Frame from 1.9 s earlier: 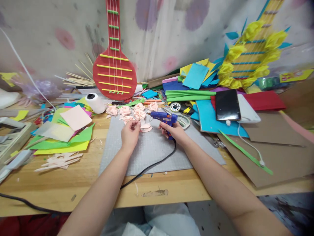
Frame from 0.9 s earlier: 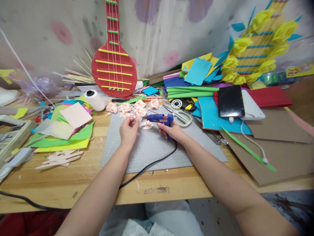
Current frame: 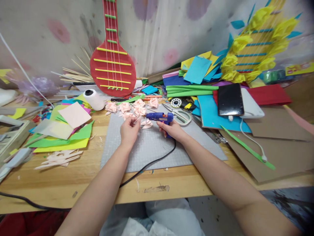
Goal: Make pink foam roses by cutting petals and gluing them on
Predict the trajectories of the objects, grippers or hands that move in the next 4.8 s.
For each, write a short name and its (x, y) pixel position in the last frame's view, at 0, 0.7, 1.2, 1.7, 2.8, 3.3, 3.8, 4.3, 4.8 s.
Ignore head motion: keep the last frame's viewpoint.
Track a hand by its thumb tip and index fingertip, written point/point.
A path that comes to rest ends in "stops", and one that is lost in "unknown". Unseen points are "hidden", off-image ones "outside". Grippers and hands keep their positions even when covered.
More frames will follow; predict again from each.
pink foam petal: (140, 118) (140, 118) (139, 119) (138, 119) (139, 119) (139, 119) (139, 118) (135, 117) (120, 116)
left hand: (140, 120)/(139, 120) (139, 120)/(138, 121) (139, 120)/(138, 120) (137, 119)/(137, 120) (138, 119)/(139, 119) (138, 119)/(138, 119) (138, 119)/(138, 119) (135, 118)/(135, 118) (125, 117)/(120, 114)

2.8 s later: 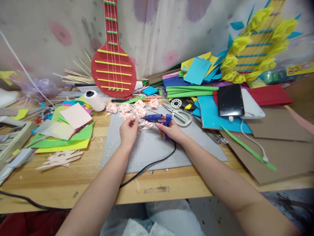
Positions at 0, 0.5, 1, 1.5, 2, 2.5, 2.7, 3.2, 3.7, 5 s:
blue hot glue gun: (160, 119) (161, 119) (162, 118) stops
pink foam petal: (139, 120) (139, 120) (139, 119) (136, 117) (120, 116) (124, 115) (119, 112) (125, 109) (129, 112) hidden
left hand: (138, 119)/(139, 120) (139, 119)/(139, 120) (138, 119)/(139, 119) (135, 118)/(135, 118) (125, 118)/(120, 115) (127, 117)/(125, 113) (122, 112)/(119, 112) (128, 112)/(125, 112) (128, 113)/(129, 111) (135, 117)/(131, 110)
right hand: (155, 124)/(159, 129) (154, 124)/(160, 129) (155, 122)/(161, 128) (158, 118)/(160, 124) stops

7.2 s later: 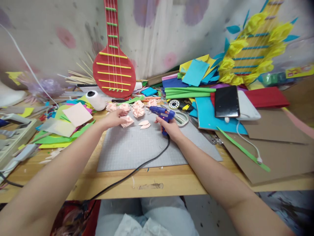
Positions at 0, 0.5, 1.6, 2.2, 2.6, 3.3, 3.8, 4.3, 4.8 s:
blue hot glue gun: (164, 114) (162, 114) (156, 117) (160, 116) stops
left hand: (128, 122)/(128, 115) (122, 120)/(127, 117) (116, 118)/(123, 114) (124, 118)/(125, 115) (125, 119)/(127, 116) (125, 119)/(125, 115) (125, 119)/(125, 115) (128, 122)/(123, 115) (126, 123)/(126, 115)
right hand: (156, 117)/(156, 122) (155, 117)/(159, 117) (146, 118)/(148, 113) (127, 120)/(129, 122) (130, 119)/(134, 119) (133, 119)/(134, 121) (128, 119)/(130, 123) (132, 118)/(128, 123) (126, 123)/(128, 116)

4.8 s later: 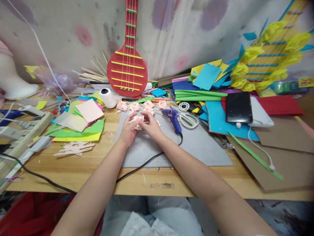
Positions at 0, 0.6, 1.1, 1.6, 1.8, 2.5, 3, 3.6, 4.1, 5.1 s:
pink foam rose: (138, 121) (138, 121) (130, 119) (132, 119) stops
left hand: (139, 121)/(137, 114) (139, 119)/(137, 113) (132, 117)/(128, 111) (136, 119)/(128, 112) (136, 121)/(130, 114) (124, 117)/(121, 113) (125, 103)/(126, 101) (125, 103)/(126, 102) (127, 102)/(128, 103) (119, 114)/(118, 115)
right hand: (138, 121)/(140, 115) (137, 121)/(140, 114) (143, 115)/(144, 111) (173, 115)/(178, 107) (167, 120)/(174, 112) (169, 118)/(169, 117) (169, 118)/(169, 116) (168, 119)/(169, 118) (168, 118)/(169, 117) (167, 118)/(172, 112)

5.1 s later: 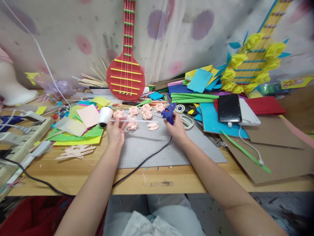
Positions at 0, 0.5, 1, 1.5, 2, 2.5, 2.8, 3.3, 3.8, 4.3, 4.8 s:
blue hot glue gun: (169, 113) (178, 113) (175, 115) (178, 115) (178, 115) (175, 115) (175, 116) (170, 117) stops
translucent glue stick: (133, 121) (121, 107) (132, 101) (114, 100) (112, 106) hidden hidden hidden hidden hidden hidden
left hand: (119, 117)/(118, 118) (106, 106)/(105, 107) (112, 107)/(114, 107) (102, 105)/(100, 103) (104, 107)/(106, 106) (118, 110)/(121, 104) (126, 116)/(128, 113) (154, 129)/(157, 126) (151, 126)/(152, 126) (151, 126)/(152, 124) (149, 125)/(149, 122)
right hand: (165, 120)/(169, 114) (171, 119)/(176, 116) (170, 120)/(173, 117) (173, 122)/(173, 119) (173, 123)/(173, 120) (173, 120)/(169, 118) (170, 120)/(168, 119) (165, 121)/(166, 122) (166, 121)/(167, 122) (167, 120)/(172, 110) (157, 127)/(152, 122)

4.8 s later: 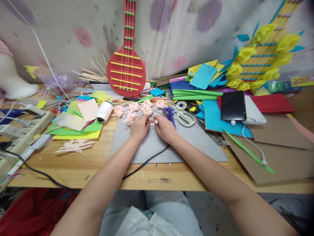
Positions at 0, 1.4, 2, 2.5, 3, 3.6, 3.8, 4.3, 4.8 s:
blue hot glue gun: (170, 114) (170, 114) (168, 114) (176, 110) (165, 120) (164, 120) (164, 120) (164, 120) (167, 118)
pink foam petal: (152, 121) (146, 122) stops
left hand: (148, 121)/(149, 119) (142, 118)/(144, 116) (147, 122)/(145, 117) (147, 121)/(146, 122) (142, 119)/(141, 121) stops
right hand: (157, 123)/(152, 118) (150, 120)/(147, 118) (165, 117)/(174, 107) (166, 118)/(168, 116) (160, 124)/(164, 129) (159, 125)/(164, 131) (159, 125)/(164, 131) (159, 124)/(163, 130) (161, 123)/(164, 128)

